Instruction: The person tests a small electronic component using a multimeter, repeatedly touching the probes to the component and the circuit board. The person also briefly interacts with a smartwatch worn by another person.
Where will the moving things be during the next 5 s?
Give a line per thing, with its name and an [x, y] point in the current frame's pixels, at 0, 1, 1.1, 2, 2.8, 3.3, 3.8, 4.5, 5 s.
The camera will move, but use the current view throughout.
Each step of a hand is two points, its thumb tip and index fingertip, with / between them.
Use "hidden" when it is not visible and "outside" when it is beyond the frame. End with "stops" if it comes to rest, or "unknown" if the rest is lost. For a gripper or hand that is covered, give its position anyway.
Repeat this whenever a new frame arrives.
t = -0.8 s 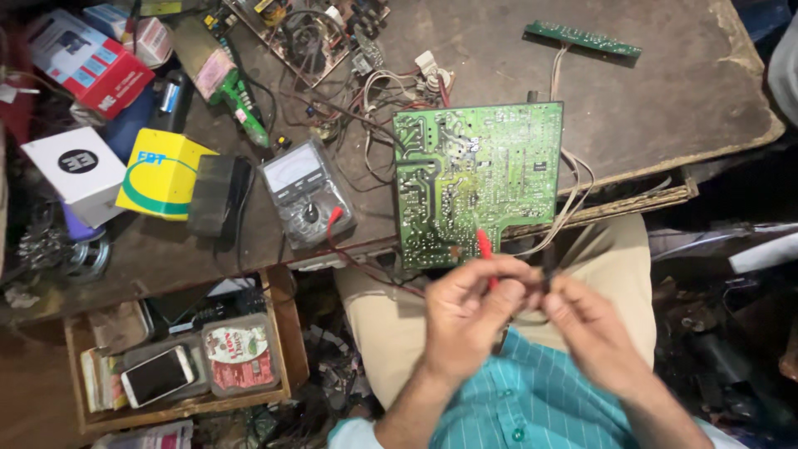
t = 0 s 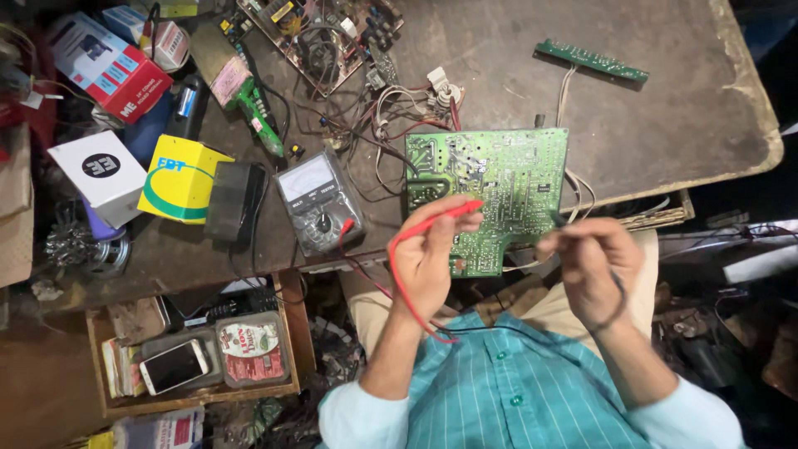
red multimeter probe: [451, 213] [451, 190] [450, 186] [451, 196] [452, 193] [452, 193] [454, 196] [462, 193] [454, 194]
black multimeter probe: [567, 229] [520, 221] [519, 212] [517, 208] [522, 210] [520, 207] [520, 209] [515, 208] [512, 212]
left hand: [450, 216]/[463, 198] [470, 186]/[461, 174] [469, 186]/[460, 175] [466, 193]/[459, 179] [468, 190]/[460, 177] [469, 190]/[461, 176] [470, 188]/[461, 176] [476, 185]/[466, 173] [469, 186]/[464, 172]
right hand: [580, 245]/[575, 225] [508, 210]/[519, 200] [507, 210]/[518, 199] [505, 203]/[515, 191] [508, 201]/[516, 192] [507, 200]/[515, 191] [507, 201]/[513, 191] [502, 196]/[511, 195] [497, 197]/[508, 195]

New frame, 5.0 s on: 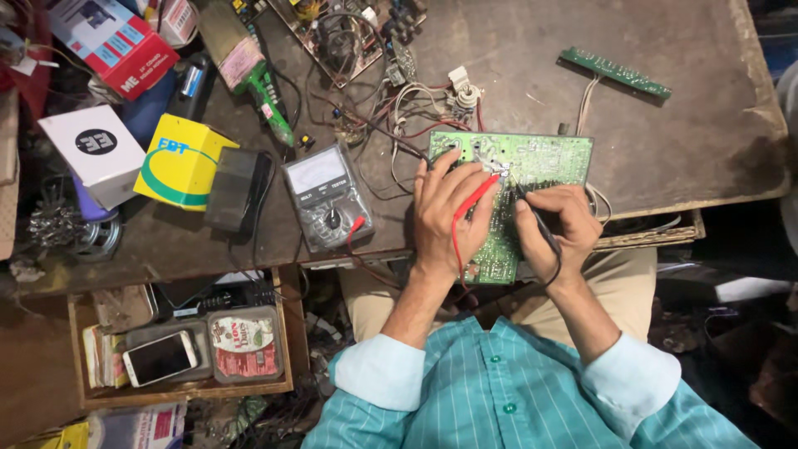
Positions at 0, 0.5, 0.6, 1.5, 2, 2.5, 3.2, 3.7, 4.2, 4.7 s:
red multimeter probe: [476, 196] [475, 195] [477, 195] [477, 195] [477, 196] [473, 197] [469, 196] [472, 197] [426, 218] [445, 229]
black multimeter probe: [535, 218] [530, 218] [530, 219] [536, 216] [531, 212] [529, 215] [526, 217] [534, 227] [567, 216] [549, 244]
large green circuit board: [505, 205] [505, 205] [505, 205] [505, 205] [505, 205] [505, 205] [505, 205] [505, 205] [506, 192] [509, 187]
left hand: [493, 189]/[489, 174] [491, 188]/[486, 175] [491, 188]/[487, 175] [493, 190]/[489, 176] [495, 187]/[489, 174] [490, 189]/[488, 176] [485, 189]/[482, 177] [488, 192]/[484, 180] [441, 211]/[438, 200] [460, 221]/[453, 212]
right hand: [520, 202]/[532, 200] [520, 205]/[531, 204] [520, 206]/[529, 205] [524, 200]/[536, 200] [516, 196]/[526, 193] [514, 200]/[524, 197] [514, 202]/[523, 201] [521, 211]/[533, 210] [545, 181]/[552, 178] [535, 229]/[544, 220]

